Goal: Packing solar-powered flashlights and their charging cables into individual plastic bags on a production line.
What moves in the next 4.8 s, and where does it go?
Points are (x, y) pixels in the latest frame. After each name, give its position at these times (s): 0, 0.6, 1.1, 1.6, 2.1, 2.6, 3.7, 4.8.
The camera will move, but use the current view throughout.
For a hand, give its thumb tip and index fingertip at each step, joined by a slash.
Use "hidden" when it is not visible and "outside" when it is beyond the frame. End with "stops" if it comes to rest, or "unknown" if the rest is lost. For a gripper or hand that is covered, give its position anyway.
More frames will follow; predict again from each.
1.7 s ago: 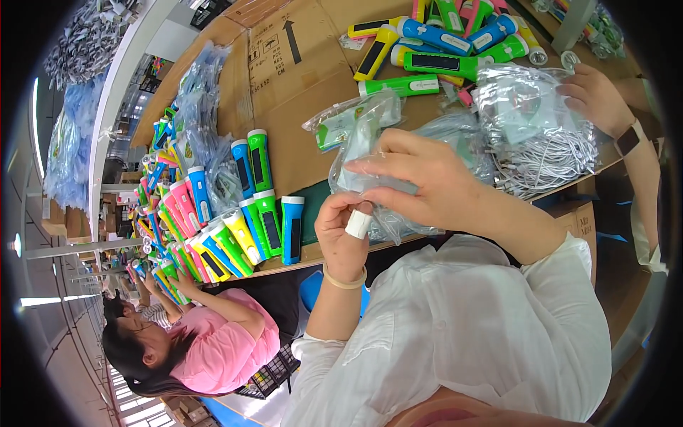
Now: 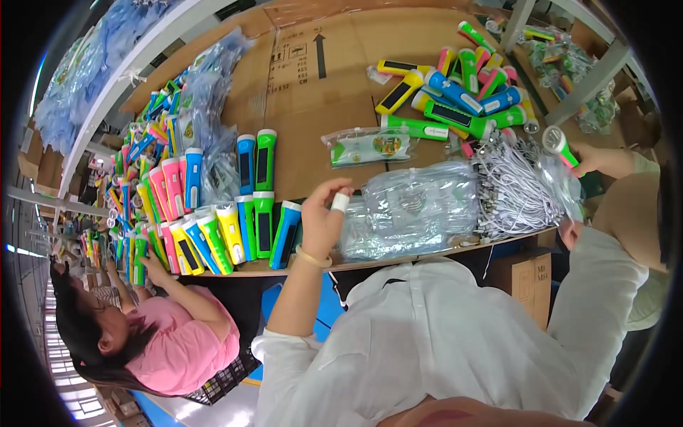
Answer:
bagged green and blue flashlight: (368, 147) (379, 153) (378, 159) (388, 162) (395, 160) (397, 130) (580, 144) (579, 132)
clear plastic bag: (561, 187) (573, 275) hidden hidden hidden hidden hidden hidden
clear plastic bag: hidden (454, 141) (454, 141) (439, 144) (428, 155) (436, 193) (436, 193) (420, 195)
left hand: (341, 195)/(343, 185) (352, 142)/(353, 140) (351, 164)/(350, 158) (358, 170)/(361, 162) (394, 164)/(396, 148) (358, 148)/(358, 141) (426, 198)/(436, 177) (402, 195)/(405, 186)
right hand: (582, 183)/(569, 161) (522, 120)/(505, 108) (499, 134)/(489, 133) (465, 154)/(470, 142) (448, 148)/(456, 143) (459, 156)/(464, 142) (587, 148)/(583, 148) (427, 194)/(423, 184)

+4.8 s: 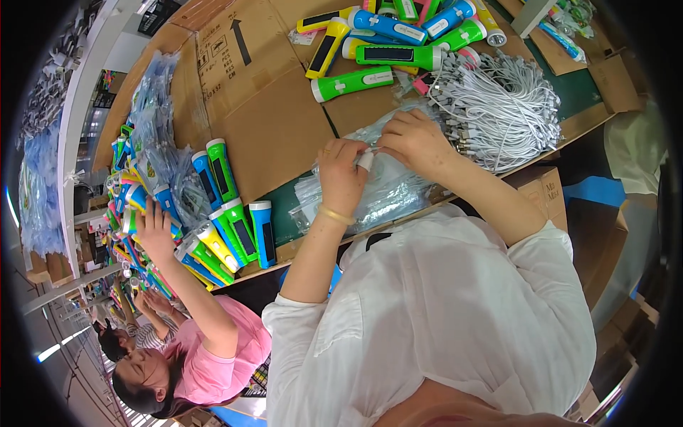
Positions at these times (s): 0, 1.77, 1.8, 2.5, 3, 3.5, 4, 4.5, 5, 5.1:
clear plastic bag: (386, 149) (399, 181) (399, 180) (397, 187) (411, 181) (409, 182) (407, 184) (398, 197) (388, 180) (395, 149)
green and blue flashlight: (397, 56) (390, 67) (387, 73) (391, 182) (413, 182) (411, 183) (407, 186) (396, 202) (393, 179) (398, 151)
white charging cable: hidden hidden hidden hidden hidden (443, 105) (409, 159) (381, 190) (387, 170) (392, 138)
left hand: (363, 157)/(363, 147) (376, 211)/(379, 206) (374, 210)/(376, 205) (372, 208)/(371, 202) (375, 199)/(372, 193) (374, 197)/(367, 191) (372, 200)/(362, 194) (361, 206)/(361, 197) (323, 195)/(323, 191) (327, 179)/(325, 174)
right hand: (390, 149)/(382, 140) (425, 79)/(423, 45) (425, 86)/(422, 50) (397, 188)/(377, 160) (412, 114)/(417, 102) (488, 77)/(491, 95) (416, 147)/(434, 154) (386, 211)/(384, 199) (421, 158)/(424, 149) (427, 127)/(426, 117)

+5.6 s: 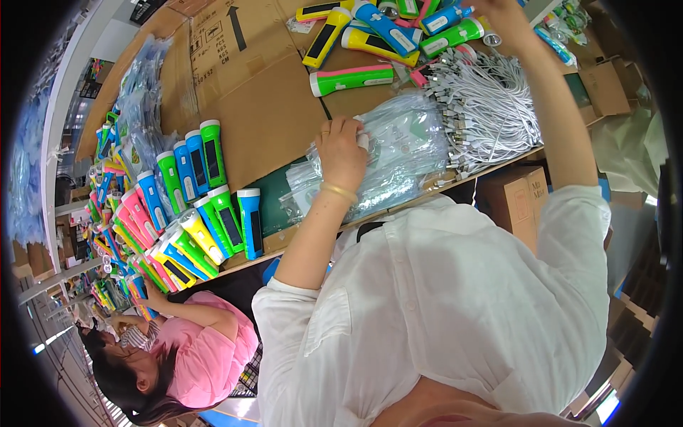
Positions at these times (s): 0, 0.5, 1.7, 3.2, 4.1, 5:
green and pink flashlight: (352, 79) (352, 79) (339, 80) (403, 173) (406, 175) (396, 177)
clear plastic bag: (390, 139) (377, 150) (403, 172) (395, 177) stops
white charging cable: hidden hidden hidden hidden (517, 89) (398, 156)
left hand: (361, 138)/(360, 128) (349, 157)/(345, 151) (361, 200)/(375, 192) (355, 177)/(350, 172) stops
right hand: outside (375, 145)/(373, 139) (355, 83)/(344, 68) (445, 117)/(442, 105) (515, 86)/(518, 85) (430, 159)/(444, 155)

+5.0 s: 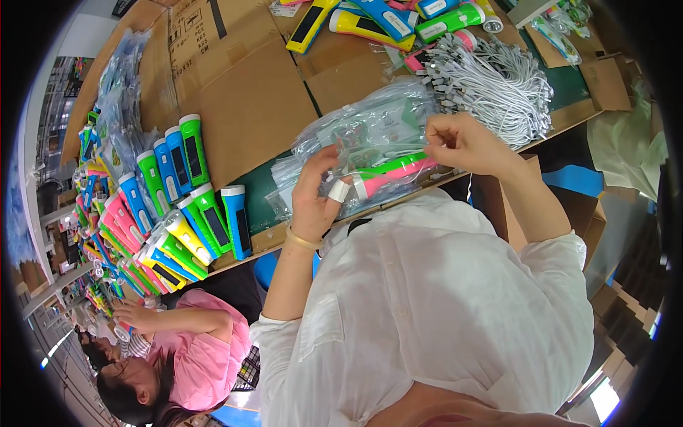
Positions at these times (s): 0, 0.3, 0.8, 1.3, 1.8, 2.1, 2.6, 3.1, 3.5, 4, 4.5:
green and pink flashlight: (393, 173) (385, 177) (379, 183) (401, 133) hidden hidden hidden hidden hidden hidden hidden
green and blue flashlight: (383, 14) (383, 14) (383, 14) (383, 14) (383, 14) (383, 14) (383, 14) (383, 14) outside (362, 40) (382, 143)
clear plastic bag: (390, 174) (381, 178) (376, 183) (391, 128) hidden hidden hidden hidden hidden hidden hidden
white charging cable: (395, 149) (372, 160) (360, 168) (393, 119) hidden hidden hidden hidden hidden hidden hidden
clear plastic bag: hidden hidden hidden hidden (380, 129) (382, 142) (362, 144) (365, 147) (387, 154) (386, 156) (377, 168)
left hand: (350, 176)/(341, 168) (344, 180)/(337, 173) (345, 181)/(344, 170) (313, 151)/(314, 147) (338, 124)/(344, 108) (349, 125)/(352, 116) (323, 146)/(321, 137) (323, 156)/(323, 148) (349, 180)/(364, 169) (345, 183)/(358, 174) (338, 174)/(340, 168)
right hand: (430, 153)/(444, 150) (381, 168)/(385, 157) (353, 182)/(352, 168) (432, 100)/(434, 94) outside (369, 120)/(367, 112) (349, 137)/(332, 131) (352, 139)/(347, 132) (367, 27)/outside (362, 59)/(347, 28) (412, 145)/(392, 128)

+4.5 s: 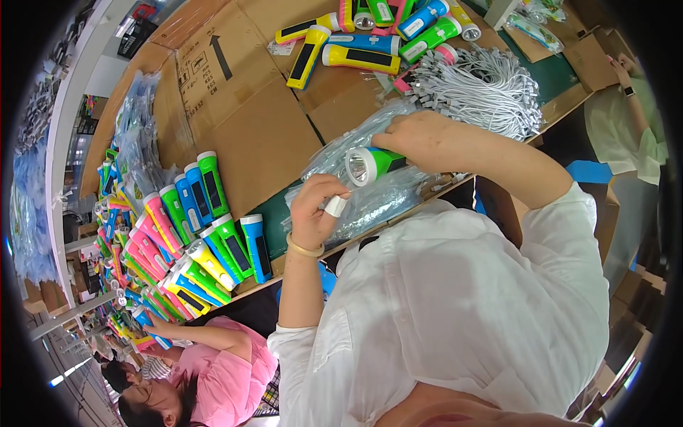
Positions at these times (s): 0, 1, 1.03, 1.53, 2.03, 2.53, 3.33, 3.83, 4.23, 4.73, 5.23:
green and blue flashlight: (379, 163) (401, 177) (401, 177) (401, 178) (396, 181) (392, 182) (378, 199) (390, 187) (429, 175) hidden hidden
clear plastic bag: (379, 187) (393, 184) (392, 184) (392, 185) (393, 187) (394, 188) (385, 201) (386, 179) (415, 165) hidden hidden
white charging cable: hidden (495, 115) (497, 112) (576, 53) (463, 80) (403, 156) (367, 188) (392, 172) (421, 156) hidden hidden
left hand: (343, 196)/(344, 189) (353, 199)/(353, 193) (352, 199)/(352, 193) (352, 197)/(351, 190) (355, 198)/(352, 192) (357, 197)/(351, 191) (352, 198)/(352, 192) (338, 176)/(324, 169) (344, 162)/(343, 159) (350, 161)/(346, 156) (348, 179)/(346, 170)
right hand: (408, 162)/(387, 148) (500, 118)/(502, 112) (502, 115)/(504, 111) (586, 45)/(580, 44) (494, 50)/(477, 49) (428, 152)/(431, 148) (366, 199)/(364, 188) (422, 166)/(424, 158) (447, 134)/(448, 132) outside (389, 156)/(385, 151)

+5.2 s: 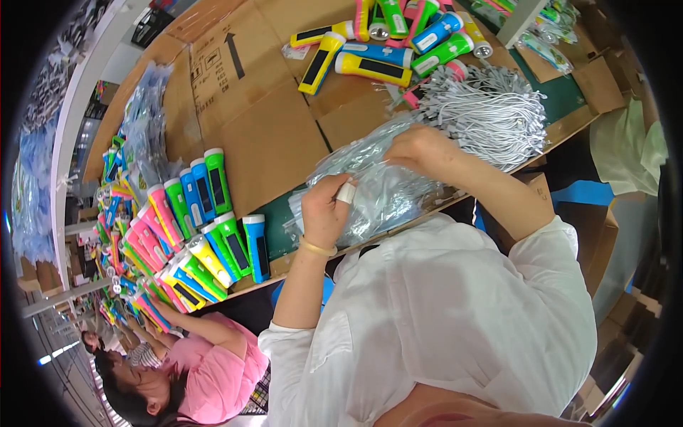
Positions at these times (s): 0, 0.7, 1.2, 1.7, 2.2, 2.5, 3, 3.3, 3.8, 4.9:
green and pink flashlight: (452, 72) (452, 72) (456, 72) (467, 60) (402, 167) (382, 173) (380, 165) (383, 173) (393, 199) (402, 195)
clear plastic bag: (379, 171) (381, 195) (395, 191) (398, 193) (405, 201) (399, 206) (403, 203) (408, 207) (399, 213) (399, 199)
left hand: (352, 188)/(350, 179) (358, 196)/(354, 188) (361, 223)/(372, 215) (366, 222)/(381, 215) (375, 210)/(383, 201) (377, 209)/(380, 201) (379, 209)/(377, 201) (388, 207)/(384, 199) (381, 215)/(380, 207) (365, 202)/(358, 195)
right hand: (394, 168)/(389, 164) (376, 190)/(366, 185) (467, 70)/(458, 62) (483, 66)/(468, 42) (418, 176)/(399, 139) (392, 199)/(375, 173) (392, 184)/(365, 152) (367, 188)/(365, 159) (409, 205)/(393, 189) (527, 15)/(516, 45)

